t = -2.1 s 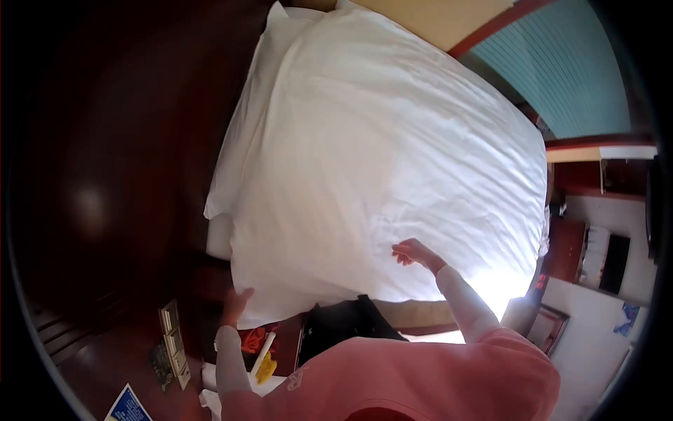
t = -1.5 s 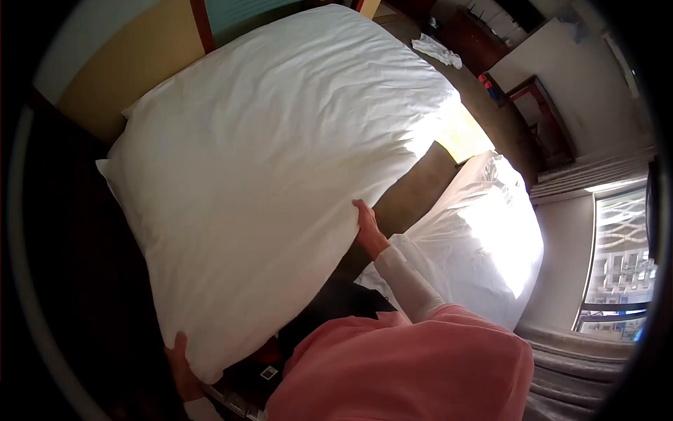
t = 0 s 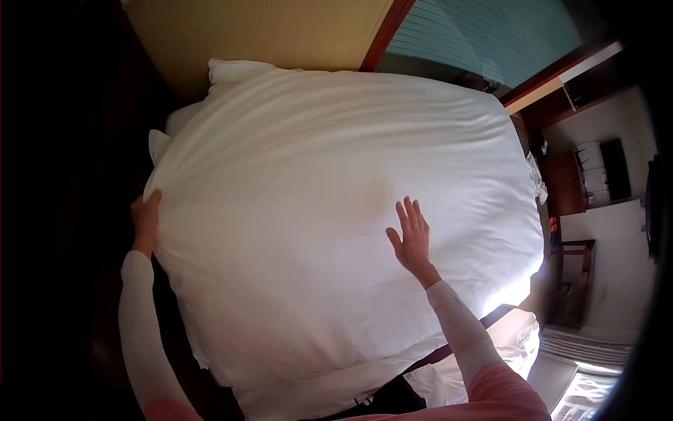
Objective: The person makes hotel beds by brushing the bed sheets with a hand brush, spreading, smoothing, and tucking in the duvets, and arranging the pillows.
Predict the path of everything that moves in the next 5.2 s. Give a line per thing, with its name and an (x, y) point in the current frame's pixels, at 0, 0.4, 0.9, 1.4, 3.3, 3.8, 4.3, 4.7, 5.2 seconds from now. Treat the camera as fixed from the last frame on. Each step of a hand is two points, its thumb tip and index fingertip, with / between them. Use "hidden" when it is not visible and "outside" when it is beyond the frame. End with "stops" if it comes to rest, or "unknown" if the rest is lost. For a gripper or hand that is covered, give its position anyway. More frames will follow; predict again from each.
white duvet: (347, 210) (347, 187) (419, 170) (312, 178) hidden hidden hidden (448, 382) (417, 366)
left hand: (161, 191)/(159, 193) (172, 198)/(176, 206) (457, 263)/(452, 265) (166, 174)/(168, 182) unknown
right hand: (388, 233)/(397, 209) (343, 233)/(351, 212) (342, 249)/(343, 232) (339, 221)/(348, 201) unknown

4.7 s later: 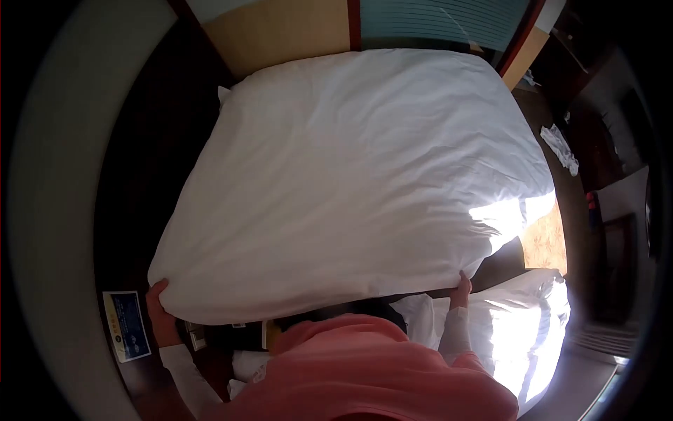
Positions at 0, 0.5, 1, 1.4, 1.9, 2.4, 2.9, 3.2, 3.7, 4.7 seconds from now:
white duvet: (357, 179) (346, 185) (378, 162) (407, 153) (407, 153) (407, 153) (374, 115) (390, 121) (414, 118) (381, 114)
left hand: (169, 284)/(170, 271) (217, 300)/(215, 294) (397, 278)/(400, 274) (383, 274)/(381, 272) (325, 173)/(327, 179) (337, 71)/(330, 74) (334, 27)/(329, 30) (352, 39)/(347, 39) (373, 42)/(378, 33) (302, 48)/(299, 51)
right hand: (457, 272)/(453, 269) (389, 220)/(392, 215) (326, 315)/(323, 311) (355, 302)/(354, 304) (384, 136)/(383, 132) (381, 102)/(382, 94) (383, 106)/(384, 102) (387, 114)/(388, 110) (387, 110)/(387, 103) (382, 101)/(381, 94)

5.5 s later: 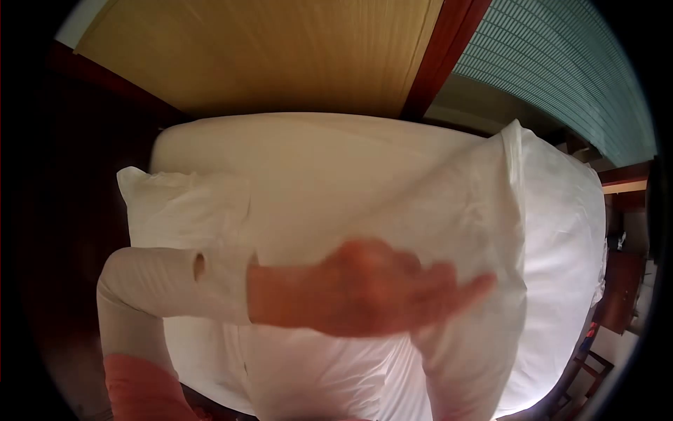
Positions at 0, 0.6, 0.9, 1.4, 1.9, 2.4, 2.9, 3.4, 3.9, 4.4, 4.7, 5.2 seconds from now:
white duvet: (463, 305) (410, 252) (410, 244) (411, 242) (406, 238) (390, 277) (390, 277) (356, 338) (383, 365) (372, 388) (376, 395) (438, 312)
left hand: (418, 282)/(483, 282) (343, 122)/(336, 100) (383, 107)/(367, 107) (394, 110)/(387, 104) (325, 95)/(319, 91) (407, 188)/(406, 152) (374, 360)/(382, 331) (276, 417)/(258, 410) outside/(286, 414) outside outside outside
right hand: (411, 289)/(416, 272) (411, 290)/(416, 274) (411, 289)/(415, 274) (411, 290)/(418, 272) (412, 291)/(416, 278) (412, 287)/(416, 272) (410, 289)/(418, 272) (393, 362)/(394, 346) outside outside outside outside

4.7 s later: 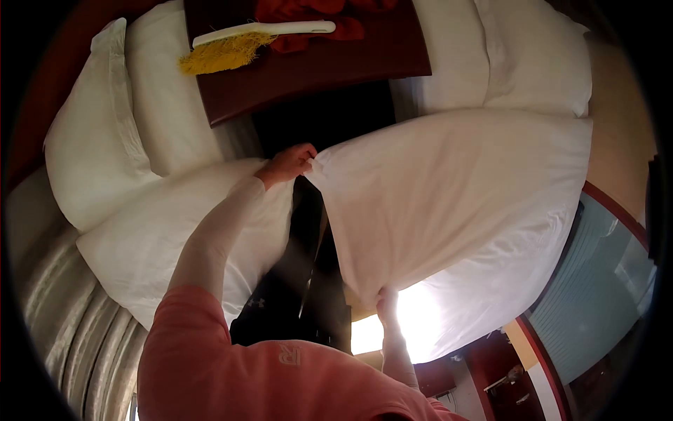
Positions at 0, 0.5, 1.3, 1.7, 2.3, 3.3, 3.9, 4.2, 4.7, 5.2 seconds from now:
white duvet: (463, 226) (484, 228) stops
white hand brush with yellow bristles: (247, 40) (247, 40) (405, 238) (492, 298) (435, 367) (506, 332) (573, 153) (547, 286) (469, 357) (560, 248)
left hand: (310, 165)/(315, 162) (304, 133)/(301, 128) (412, 309)/(435, 313) (443, 328)/(458, 336) (503, 276)/(516, 273) (510, 261)/(519, 253) (512, 259)/(520, 253) (510, 259)/(518, 252) (511, 258)/(521, 254) (484, 270)/(507, 253)
right hand: (382, 289)/(380, 282) (349, 312)/(349, 303) (453, 287)/(429, 279) (484, 302)/(476, 303) (421, 353)/(418, 357) (486, 321)/(488, 321) (574, 189)/(572, 190) (525, 282)/(521, 283) (446, 353)/(440, 355) (546, 241)/(542, 245)

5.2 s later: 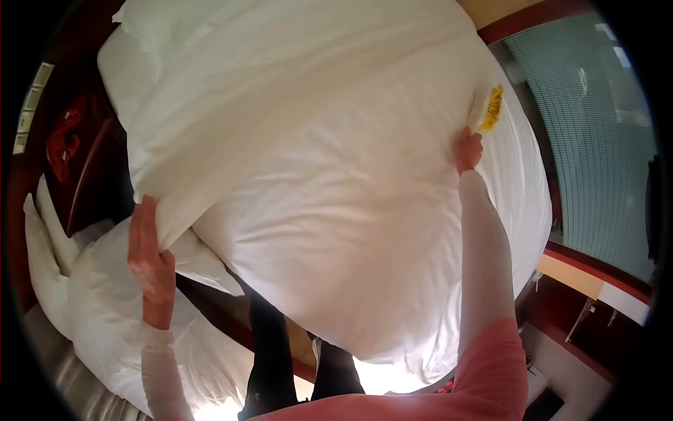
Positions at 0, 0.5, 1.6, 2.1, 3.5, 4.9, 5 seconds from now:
white duvet: (347, 184) (340, 185) (340, 185) (340, 185) (340, 185) (432, 355) (437, 366)
white hand brush with yellow bristles: (484, 114) (289, 323) (127, 234) (237, 309) (401, 401) (435, 365) (454, 371)
left hand: (151, 246)/(152, 202) (225, 286)/(221, 255) (187, 348)/(171, 340) (187, 350)/(174, 344) (303, 405)/(301, 400) (388, 394)/(389, 393) (396, 405)/(396, 405)
right hand: (462, 129)/(466, 139) (318, 289)/(318, 285) (149, 298)/(164, 298) (237, 321)/(244, 327) (400, 407)/(406, 407) (436, 388)/(435, 382) (449, 394)/(449, 385)

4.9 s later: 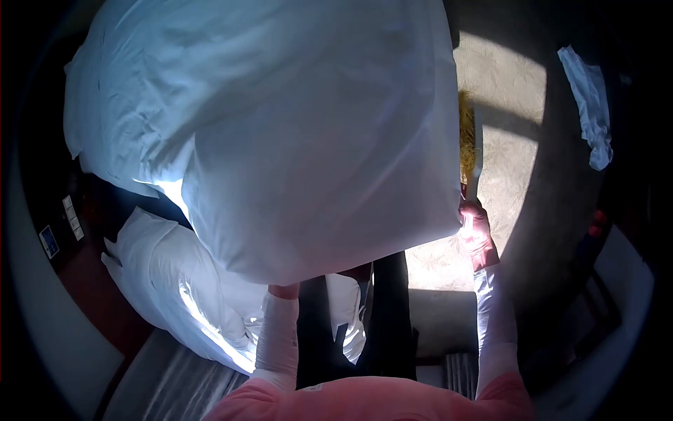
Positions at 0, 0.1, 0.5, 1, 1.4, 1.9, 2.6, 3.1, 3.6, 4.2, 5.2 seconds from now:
white duvet: (289, 111) (285, 120) (239, 25) (239, 25) (239, 25) (239, 25) (239, 25) (239, 25) outside hidden outside
white hand brush with yellow bristles: (471, 158) (510, 150) (560, 148) (505, 206) (562, 108) outside (183, 60) hidden hidden hidden hidden
left hand: (281, 235)/(288, 234) (293, 259)/(301, 261) (337, 274)/(344, 280) (229, 190)/(202, 181) (386, 122)/(352, 75) (386, 127)/(372, 89) (393, 115)/(375, 102) outside unknown
right hand: (463, 208)/(453, 189) (500, 213)/(491, 185) (521, 186)/(526, 182) (482, 235)/(484, 233) (549, 145)/(548, 152) outside (210, 19)/(216, 9) unknown

